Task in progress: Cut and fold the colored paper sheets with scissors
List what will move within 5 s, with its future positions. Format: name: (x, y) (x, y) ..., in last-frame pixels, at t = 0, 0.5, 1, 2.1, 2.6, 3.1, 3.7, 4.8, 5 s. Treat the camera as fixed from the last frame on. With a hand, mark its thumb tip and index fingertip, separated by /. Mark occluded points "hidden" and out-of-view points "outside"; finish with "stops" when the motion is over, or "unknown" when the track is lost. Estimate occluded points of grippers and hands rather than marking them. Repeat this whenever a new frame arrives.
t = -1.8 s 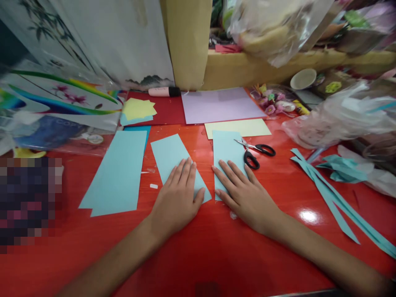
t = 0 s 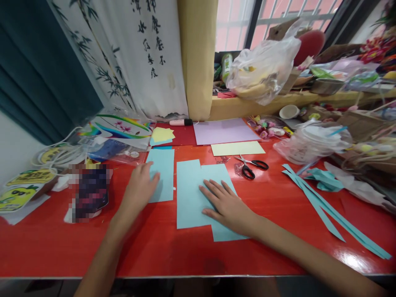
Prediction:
light blue paper rectangle: (191, 194) (201, 200) (203, 202) (195, 205) (183, 214) (160, 187) hidden hidden hidden
light blue paper rectangle: (223, 198) (247, 220) (249, 222) (213, 216) (200, 229) (165, 183) (167, 167) hidden hidden
stack of light blue paper rectangles: (159, 175) (157, 175) (157, 175) (157, 175) (157, 175) (153, 168) (161, 175) (185, 160) (185, 164)
left hand: (159, 173)/(153, 163) (203, 258)/(218, 239) (203, 254)/(210, 226) (211, 270)/(207, 227) (186, 276)/(202, 256) (137, 205)/(158, 189) (139, 168)/(148, 173) (168, 160)/(180, 149) (163, 164)/(167, 149)
right hand: (204, 210)/(200, 187) (288, 290)/(262, 263) (253, 279)/(241, 248) (216, 224)/(212, 203) (209, 187)/(204, 181) (179, 161)/(179, 155) (179, 176)/(177, 177) (204, 160)/(203, 146) (203, 160)/(205, 153)

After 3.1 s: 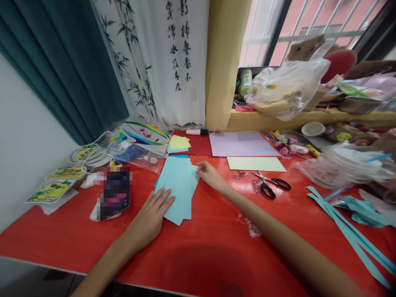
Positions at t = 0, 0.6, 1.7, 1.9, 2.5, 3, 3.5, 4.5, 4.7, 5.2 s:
light blue paper rectangle: (182, 191) (186, 176) hidden hidden hidden hidden hidden hidden hidden hidden
stack of light blue paper rectangles: (172, 175) (179, 183) (204, 170) (203, 175) (201, 173) (201, 174) (200, 175) (221, 139) (211, 158) (200, 196)
bright teal paper rectangle: (178, 157) (178, 157) (178, 157) (178, 157) (178, 157) (178, 157) (178, 157) (180, 175) (184, 193) (179, 192)
left hand: (155, 210)/(175, 196) (160, 174)/(167, 180) (189, 170)/(200, 160) (184, 173)/(188, 158) (178, 178)/(181, 161) (177, 177)/(182, 173) (174, 176)/(178, 169) (187, 202)/(183, 188) (184, 222)/(181, 218) (168, 210)/(160, 208)
right hand: (197, 170)/(196, 164) (198, 186)/(196, 188) (223, 172)/(222, 158) (222, 172)/(223, 165) (223, 172)/(225, 152) (225, 169)/(225, 156) (223, 169)/(221, 162) (241, 157)/(241, 152) (236, 166)/(235, 161) (223, 185)/(218, 182)

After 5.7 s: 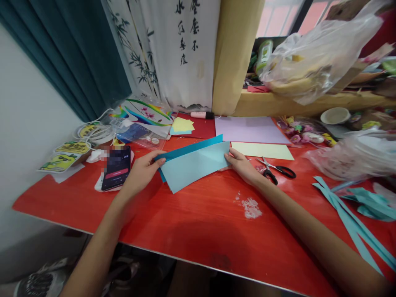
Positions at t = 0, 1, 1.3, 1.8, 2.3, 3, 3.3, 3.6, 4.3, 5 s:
stack of light blue paper rectangles: (196, 167) (204, 171) (203, 170) (206, 140) stops
bright teal paper rectangle: (191, 151) (204, 162) (204, 159) (206, 149) (206, 151) (207, 153) (208, 152) (208, 152) (206, 151) (206, 154)
left hand: (167, 159)/(170, 155) (182, 154)/(184, 155) (175, 148)/(172, 144) (183, 153)/(181, 147) (183, 154)/(181, 147) (181, 154)/(183, 140) (179, 153)/(178, 140) (179, 153)/(183, 142) (180, 155)/(179, 154) (183, 157)/(180, 157)
right hand: (224, 154)/(219, 149) (228, 150)/(224, 156) (226, 155)/(224, 151) (231, 151)/(229, 146) (232, 152)/(231, 146) (234, 150)/(229, 138) (237, 148)/(235, 138) (236, 149)/(235, 139) (232, 152)/(231, 152) (232, 152)/(231, 154)

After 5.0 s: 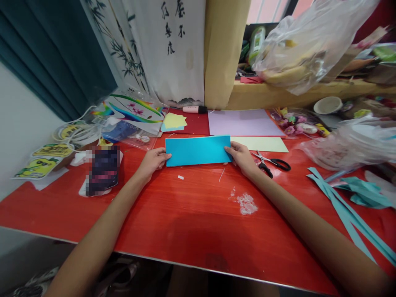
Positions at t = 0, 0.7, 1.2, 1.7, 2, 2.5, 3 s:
bright teal paper rectangle: (198, 151) (198, 147) (198, 147) (197, 148) (198, 147) (198, 149) (169, 159)
left hand: (174, 155)/(171, 156) (172, 154)/(171, 150) (174, 154)/(172, 153) (174, 155)/(172, 155) (175, 156)/(172, 156) (172, 155)/(169, 158) (160, 180)/(154, 184)
right hand: (225, 147)/(224, 149) (225, 147)/(222, 143) (225, 147)/(223, 141) (225, 148)/(227, 132) (225, 148)/(227, 134) (225, 146)/(225, 144) (227, 144)/(225, 143)

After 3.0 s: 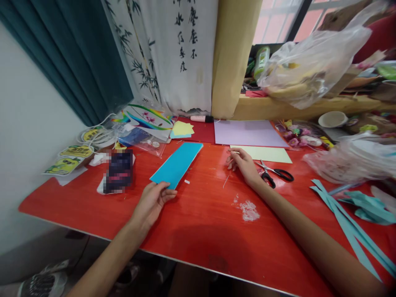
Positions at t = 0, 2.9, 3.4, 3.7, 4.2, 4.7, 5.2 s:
black-handled scissors: (272, 173) (272, 173) (272, 173) (298, 189) (304, 189) (310, 189) (310, 189)
right hand: (231, 153)/(230, 152) (228, 153)/(225, 157) (235, 168)/(232, 159) (250, 183)/(251, 169) (257, 154)/(265, 140) (235, 143)/(233, 138) (237, 144)/(237, 133)

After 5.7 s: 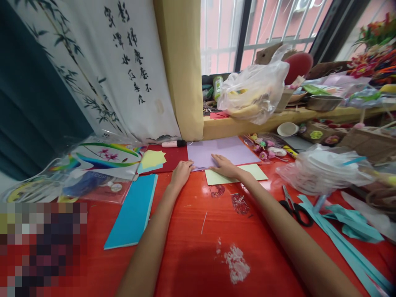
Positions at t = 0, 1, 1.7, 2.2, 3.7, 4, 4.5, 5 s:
small yellow paper squares: (153, 158) (153, 158) (155, 156) (155, 155) (156, 151) stops
small light blue paper square: (150, 168) (150, 168) (150, 168) (150, 168) (150, 168) (155, 162) stops
left hand: (195, 166)/(196, 163) (190, 164)/(196, 160) (157, 164)/(154, 159) (159, 162)/(157, 160) (148, 157)/(150, 159) stops
right hand: (211, 168)/(212, 154) (213, 164)/(210, 158) (177, 150)/(177, 152) (166, 152)/(166, 154) (159, 152)/(160, 154) (157, 154)/(156, 155) (161, 165)/(163, 157) (155, 165)/(164, 156)

